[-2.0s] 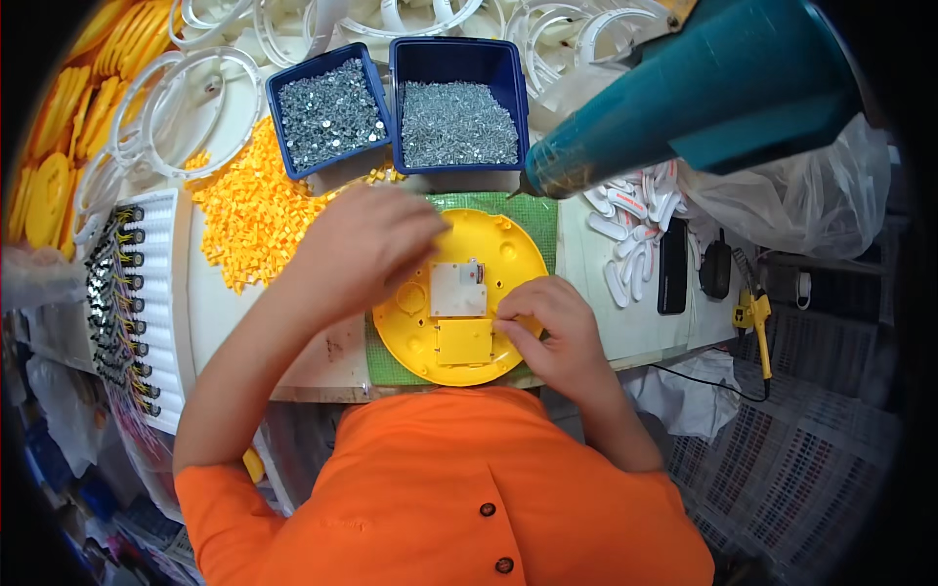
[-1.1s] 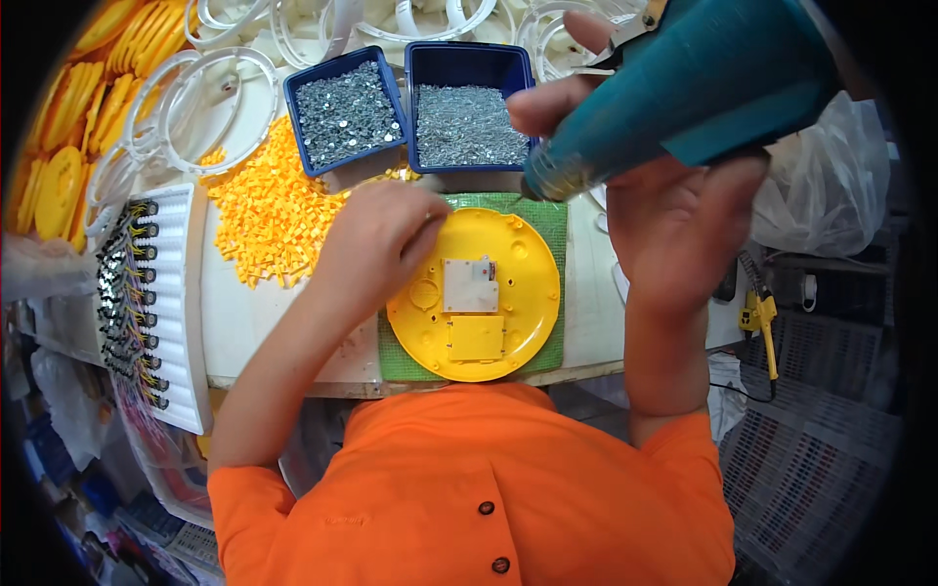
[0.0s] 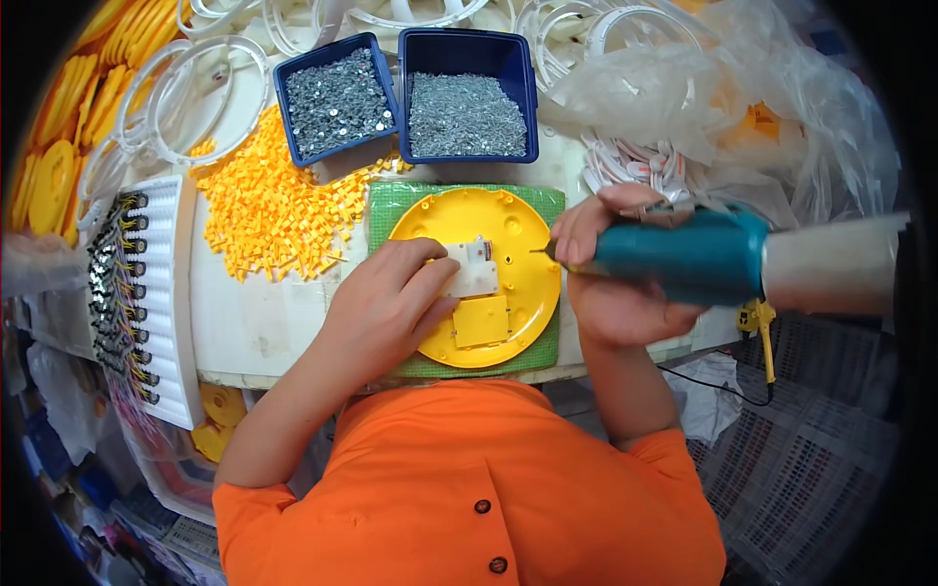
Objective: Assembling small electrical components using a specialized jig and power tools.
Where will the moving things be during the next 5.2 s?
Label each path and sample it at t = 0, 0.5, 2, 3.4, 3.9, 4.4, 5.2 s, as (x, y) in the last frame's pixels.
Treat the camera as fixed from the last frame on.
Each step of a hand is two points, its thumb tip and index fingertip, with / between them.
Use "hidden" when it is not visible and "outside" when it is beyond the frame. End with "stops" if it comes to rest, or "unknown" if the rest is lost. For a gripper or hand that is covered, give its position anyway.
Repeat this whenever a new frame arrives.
teal electric screwdriver: (667, 256) (645, 308) (615, 224) (511, 326) (572, 350) (577, 321) (666, 152)
left hand: (448, 307)/(450, 270) (472, 302)/(478, 242) (436, 328)/(450, 291) (440, 324)/(442, 297) (461, 345)/(474, 295) (467, 346)/(482, 294) (144, 202)/(137, 196)
right hand: (722, 310)/(608, 182) (637, 298)/(575, 257) (675, 266)/(525, 173) (551, 315)/(459, 283) (604, 340)/(539, 261) (652, 330)/(537, 268) (679, 221)/(660, 136)

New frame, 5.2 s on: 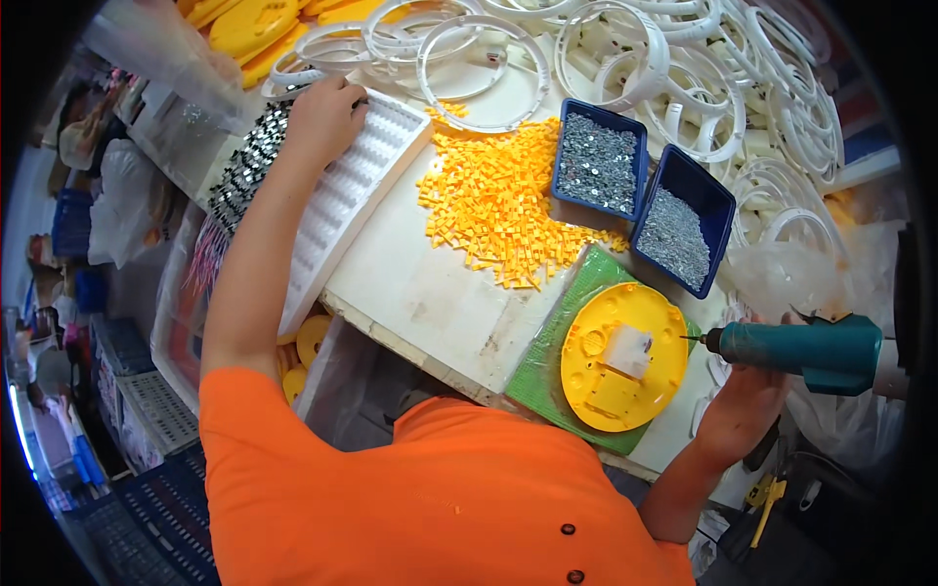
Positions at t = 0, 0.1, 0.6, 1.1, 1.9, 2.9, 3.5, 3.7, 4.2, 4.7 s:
teal electric screwdriver: (799, 349) (826, 330) (826, 330) (826, 330) (826, 330) (821, 347) (764, 368) (751, 387) (744, 386) (723, 357)
small round speaker with wired circuit board: (358, 100) (360, 96) (355, 97) (261, 54) (611, 384) (596, 341) stops
left hand: (363, 105)/(359, 96) (363, 103)/(357, 95) (353, 114)/(346, 107) (248, 55)/(269, 48) (570, 377)/(598, 370) (588, 165)/(583, 159) (590, 336)/(596, 329) (591, 359)/(599, 352) (593, 365)/(614, 343) (593, 347)/(608, 286)
right hand: (776, 390)/(786, 329) (766, 397)/(782, 345) (713, 401)/(726, 366) (674, 408)/(675, 382) (603, 401)/(607, 382) (828, 393)/(801, 289) (785, 414)/(730, 298) (782, 424)/(719, 308) (773, 418)/(704, 316) (754, 411)/(700, 291)

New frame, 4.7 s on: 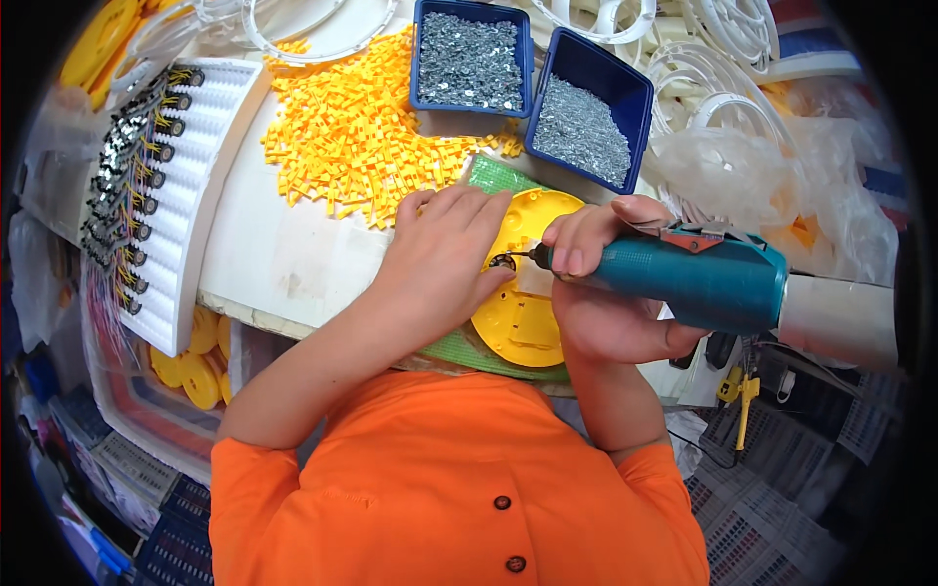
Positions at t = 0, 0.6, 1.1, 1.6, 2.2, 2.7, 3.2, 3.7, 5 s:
teal electric screwdriver: (674, 274) (651, 279) (719, 322) (716, 322) (702, 328) (681, 321) (668, 318) (646, 327) (791, 176)
left hand: (503, 273)/(504, 198) (502, 270)/(504, 200) (455, 63)/(453, 53) (496, 277)/(501, 266) (501, 288)/(508, 275) (481, 345)/(503, 264) (482, 343)/(505, 266) (482, 339)/(509, 260) (433, 292)/(434, 263)
right hand: (724, 334)/(624, 187) (702, 308)/(576, 197) (753, 359)/(668, 226) (756, 362)/(647, 219) (750, 360)/(635, 227) (725, 371)/(630, 236) (716, 360)/(612, 237) (664, 350)/(572, 241) (557, 328)/(564, 303)

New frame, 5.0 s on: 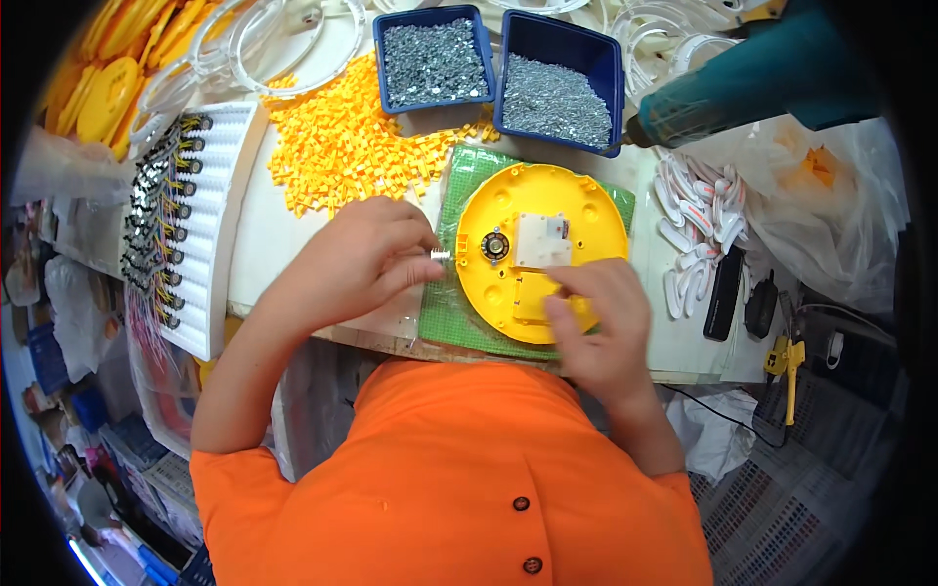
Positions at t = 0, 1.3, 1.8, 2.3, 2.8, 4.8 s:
yellow soldering gun: (791, 356) (791, 356) (791, 356) (791, 356) (793, 363) (580, 336)
left hand: (430, 278)/(427, 250) (431, 274)/(429, 263) (441, 267)/(439, 254) (457, 233)/(449, 224) (464, 273)/(476, 267) (497, 271)/(493, 272)
right hand: (556, 299)/(558, 271) (457, 289)/(466, 268) (472, 294)/(477, 272) (727, 313)/(721, 308) (784, 356)/(784, 357) (585, 384)/(616, 348)

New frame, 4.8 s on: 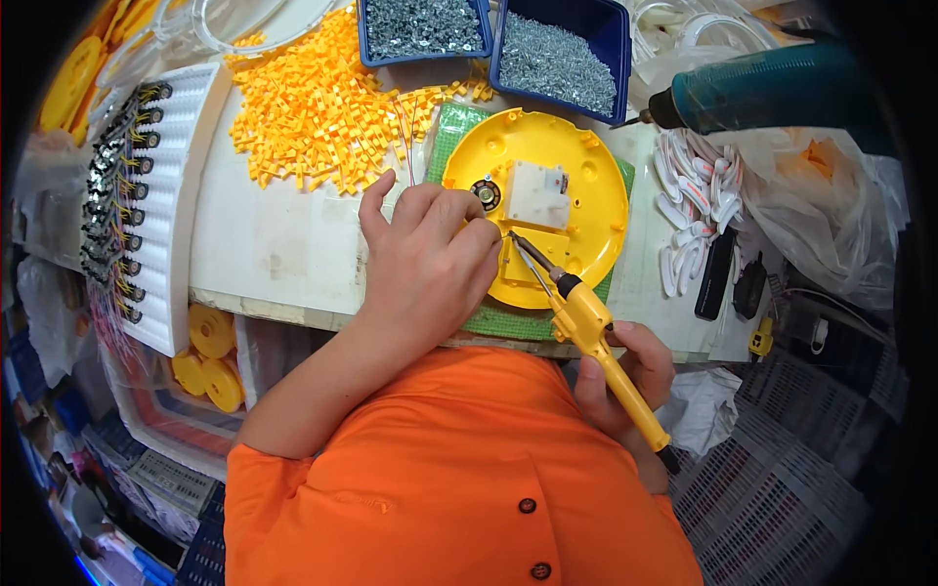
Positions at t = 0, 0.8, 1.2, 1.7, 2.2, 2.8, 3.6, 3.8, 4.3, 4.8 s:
yellow soldering gun: (586, 319) (594, 321) (584, 318) (590, 320) (606, 320) (628, 320) (645, 321) (653, 325) (655, 343) (638, 360)
right hand: (581, 367)/(617, 330) (581, 374)/(625, 336) (577, 369)/(617, 331) (583, 369)/(623, 332) (597, 375)/(641, 336) (614, 375)/(658, 333) (629, 376)/(672, 334) (631, 380)/(678, 338) (632, 383)/(671, 354) (610, 395)/(651, 376)

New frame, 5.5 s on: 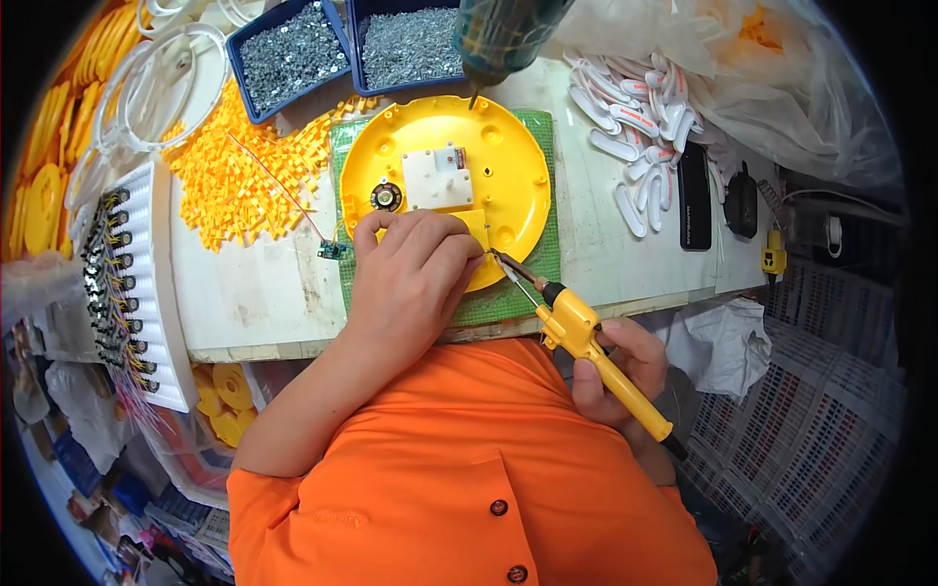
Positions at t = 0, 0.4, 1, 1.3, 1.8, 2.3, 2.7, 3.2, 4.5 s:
round yellow plastic base with white gearbox: (446, 195) (446, 195) (446, 195) (446, 195) (448, 194) (435, 226) stops
yellow soldering gun: (572, 322) (569, 322) (594, 311) (621, 292) (577, 154) (593, 196) (565, 210) (557, 218) (585, 225)
left hand: (475, 261)/(471, 254) (475, 261)/(471, 255) (474, 261)/(469, 256) (465, 260)/(466, 245) (251, 251)/(249, 233) (393, 257)/(391, 245) (488, 289)/(486, 272) (464, 264)/(453, 257) (435, 214)/(423, 207)
right hand: (575, 363)/(607, 328) (573, 367)/(607, 331) (594, 359)/(629, 316) (618, 346)/(662, 287) (529, 213)/(551, 163) (541, 255)/(563, 211) (520, 282)/(549, 237) (549, 299)/(555, 229) (614, 258)/(601, 218)

